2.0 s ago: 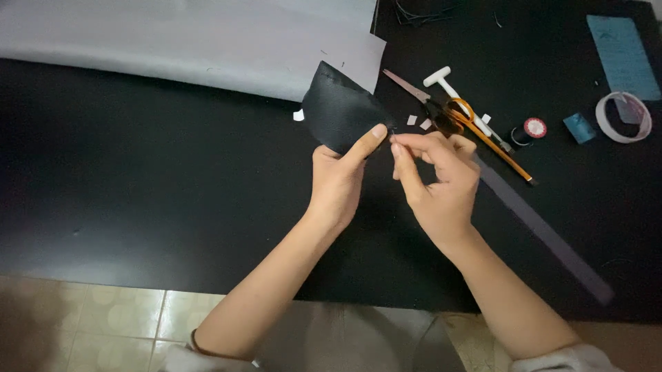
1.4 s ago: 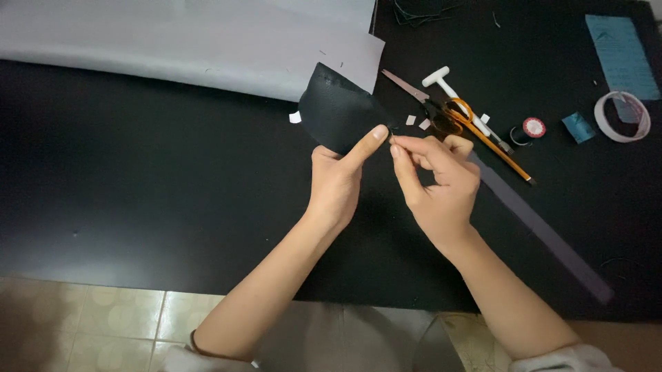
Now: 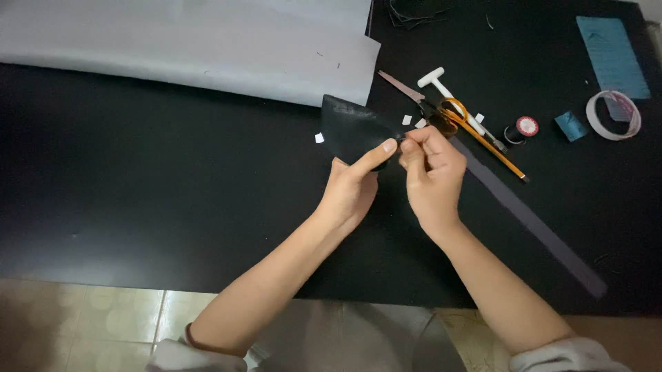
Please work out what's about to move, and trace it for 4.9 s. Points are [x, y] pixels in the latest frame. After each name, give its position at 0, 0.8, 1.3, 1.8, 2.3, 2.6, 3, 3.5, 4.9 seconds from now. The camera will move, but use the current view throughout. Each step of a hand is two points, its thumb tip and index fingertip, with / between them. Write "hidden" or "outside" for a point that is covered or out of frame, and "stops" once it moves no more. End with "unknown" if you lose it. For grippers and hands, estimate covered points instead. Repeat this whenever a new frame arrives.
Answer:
black fabric pouch: [355, 131] [350, 123] [355, 113] [370, 120] [371, 123] [351, 108] [342, 93] [337, 89] [307, 76]
orange-handled scissors: [428, 105] [428, 105] [428, 105] [428, 105] [428, 105] [428, 105] [428, 105] [427, 105] [382, 158]
sewing needle with thread: [401, 138] [399, 136] [428, 125] [460, 111] hidden hidden hidden [398, 146] [398, 146]
small white tape tab: [320, 137] [310, 130] [311, 110] [331, 110] [337, 107] [316, 98] [308, 81] [303, 72] [262, 69]
left hand: [391, 147]/[383, 125] [391, 138]/[381, 119] [388, 142]/[374, 124] [392, 148]/[380, 134] [391, 153]/[376, 134] [370, 137]/[357, 120] [358, 131]/[348, 128] [354, 129]/[345, 123] [340, 112]/[338, 116]
right hand: [407, 135]/[395, 153] [404, 138]/[401, 147] [393, 130]/[398, 133] [478, 92]/[471, 104] [477, 96]/[471, 124] [447, 131]/[439, 141] [403, 178]/[396, 170] [441, 120]/[447, 113] [373, 182]/[393, 190]

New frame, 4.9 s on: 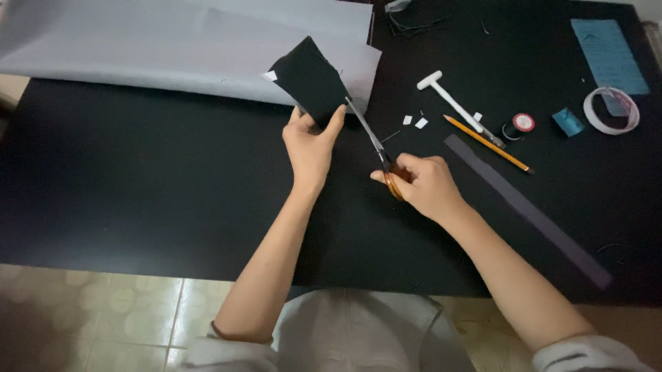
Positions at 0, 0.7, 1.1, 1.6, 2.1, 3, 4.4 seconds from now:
black fabric pouch: [310, 81] [306, 80] [308, 80] [332, 83] [374, 109] [391, 136] [397, 139]
orange-handled scissors: [382, 154] [378, 156] [379, 156] [447, 102] [437, 121] outside outside
small white tape tab: [270, 75] [267, 75] [269, 72] [293, 71] [354, 70] [437, 122] hidden
left hand: [341, 112]/[340, 116] [337, 110]/[337, 115] [336, 112]/[334, 127] [350, 108]/[355, 117] [379, 137]/[364, 114] [385, 144]/[380, 132] [387, 140]/[385, 133]
right hand: [374, 177]/[393, 184] [375, 174]/[393, 180] [377, 173]/[396, 179] [439, 124]/[445, 125] [439, 127]/[447, 125] [425, 124]/[421, 118] [413, 138]/[414, 136]

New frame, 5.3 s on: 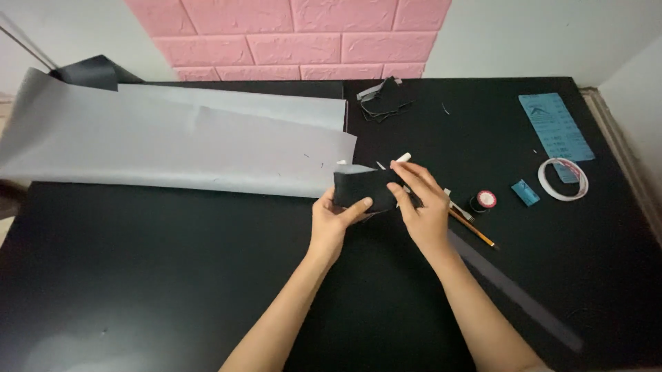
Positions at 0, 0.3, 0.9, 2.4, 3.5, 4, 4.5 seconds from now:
black fabric pouch: [367, 190] [365, 202] [369, 205] [370, 188] [371, 216] [375, 223] [371, 222]
small white tape tab: [341, 162] [346, 177] [352, 175] hidden [401, 238] [403, 247] [395, 245]
left hand: [376, 197]/[363, 187] [376, 207]/[370, 199] [363, 194]/[363, 197] [357, 198]/[353, 190] [365, 201]/[361, 187] stops
right hand: [390, 180]/[391, 162] [382, 195]/[380, 185] [391, 193]/[387, 198] [405, 180]/[403, 176] [393, 192]/[386, 190] [383, 200]/[382, 196] [380, 203]/[382, 202]

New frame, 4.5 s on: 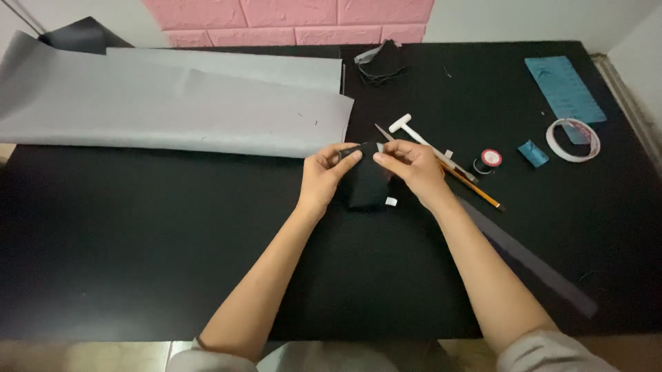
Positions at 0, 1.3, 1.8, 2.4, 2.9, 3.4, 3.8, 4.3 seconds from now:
black fabric pouch: [366, 178] [346, 146] [302, 127] [301, 124] [368, 185] [371, 182] [361, 176] [335, 155]
orange-handled scissors: [391, 139] [391, 139] [391, 139] [431, 123] [412, 134] [416, 137] [399, 148] [383, 162]
small white tape tab: [391, 202] [349, 103] [284, 85] [284, 79] [400, 214] [403, 214] [396, 200] [377, 175]
left hand: [361, 153]/[359, 147] [365, 162]/[359, 153] [323, 129]/[313, 126] [326, 129]/[312, 120] [358, 162]/[366, 155] [375, 167]/[372, 163] [373, 162]/[365, 164] [341, 131]/[338, 138]
right hand: [375, 156]/[377, 155] [376, 155]/[377, 149] [427, 172]/[434, 173] [415, 134]/[419, 145] [385, 155]/[387, 162] [384, 159]/[396, 160] [374, 169]/[381, 169] [371, 183]/[384, 193]

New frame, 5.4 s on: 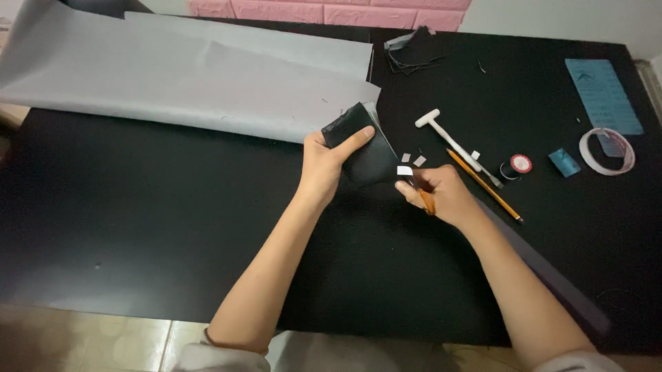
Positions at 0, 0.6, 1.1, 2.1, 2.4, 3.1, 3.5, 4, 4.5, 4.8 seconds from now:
black fabric pouch: [362, 146] [360, 146] [367, 153] [358, 144] [363, 153] [364, 154] [360, 160] [356, 157] [355, 156] [370, 135]
orange-handled scissors: [404, 172] [402, 172] [406, 174] [416, 154] [401, 174] [402, 175] [398, 178] [392, 178] [391, 174] [445, 133]
small white tape tab: [404, 170] [403, 170] [408, 177] [403, 163] [403, 177] [402, 178] [397, 186] [391, 186] [391, 182] [414, 135]
left hand: [370, 131]/[365, 133] [369, 131]/[364, 131] [378, 139]/[373, 140] [360, 123]/[359, 128] [368, 128]/[365, 132] [370, 130]/[365, 133] [360, 124]/[359, 133] [358, 127]/[355, 136] [359, 123]/[358, 131] [367, 129]/[359, 124]
right hand: [394, 185]/[407, 201] [390, 183]/[411, 204] [394, 186]/[414, 204] [404, 170]/[415, 186] [389, 186]/[405, 204] [396, 188]/[412, 204] [388, 194]/[408, 208] [383, 197]/[404, 207] [386, 196]/[401, 203] [438, 156]/[442, 148]

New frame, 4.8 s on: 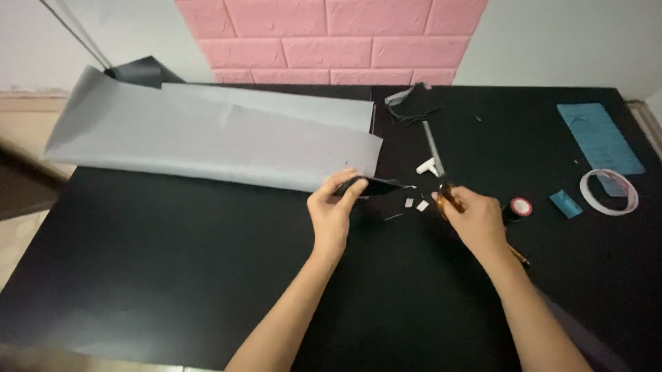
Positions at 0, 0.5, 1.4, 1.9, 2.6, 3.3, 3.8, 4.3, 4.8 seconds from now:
black fabric pouch: [370, 187] [398, 204] [394, 230] [403, 226] [367, 205] [369, 204] [399, 210] [399, 201] [415, 219]
orange-handled scissors: [443, 181] [418, 184] stops
small white tape tab: [411, 187] [421, 177] [423, 197] [415, 200] [440, 193] hidden hidden hidden hidden
left hand: [367, 182]/[361, 178] [413, 232]/[422, 234] [404, 213]/[399, 198] [410, 212]/[411, 209] [359, 178]/[361, 180] [355, 177]/[356, 182] [383, 189]/[382, 187] [394, 195]/[399, 191] [405, 217]/[405, 232]
right hand: [438, 202]/[441, 194] [439, 187]/[429, 200] [423, 198]/[419, 203] [419, 201]/[418, 205] [442, 193]/[443, 192] [411, 228]/[417, 226] [395, 214]/[397, 206] [405, 222]/[404, 200] [422, 203]/[424, 188]

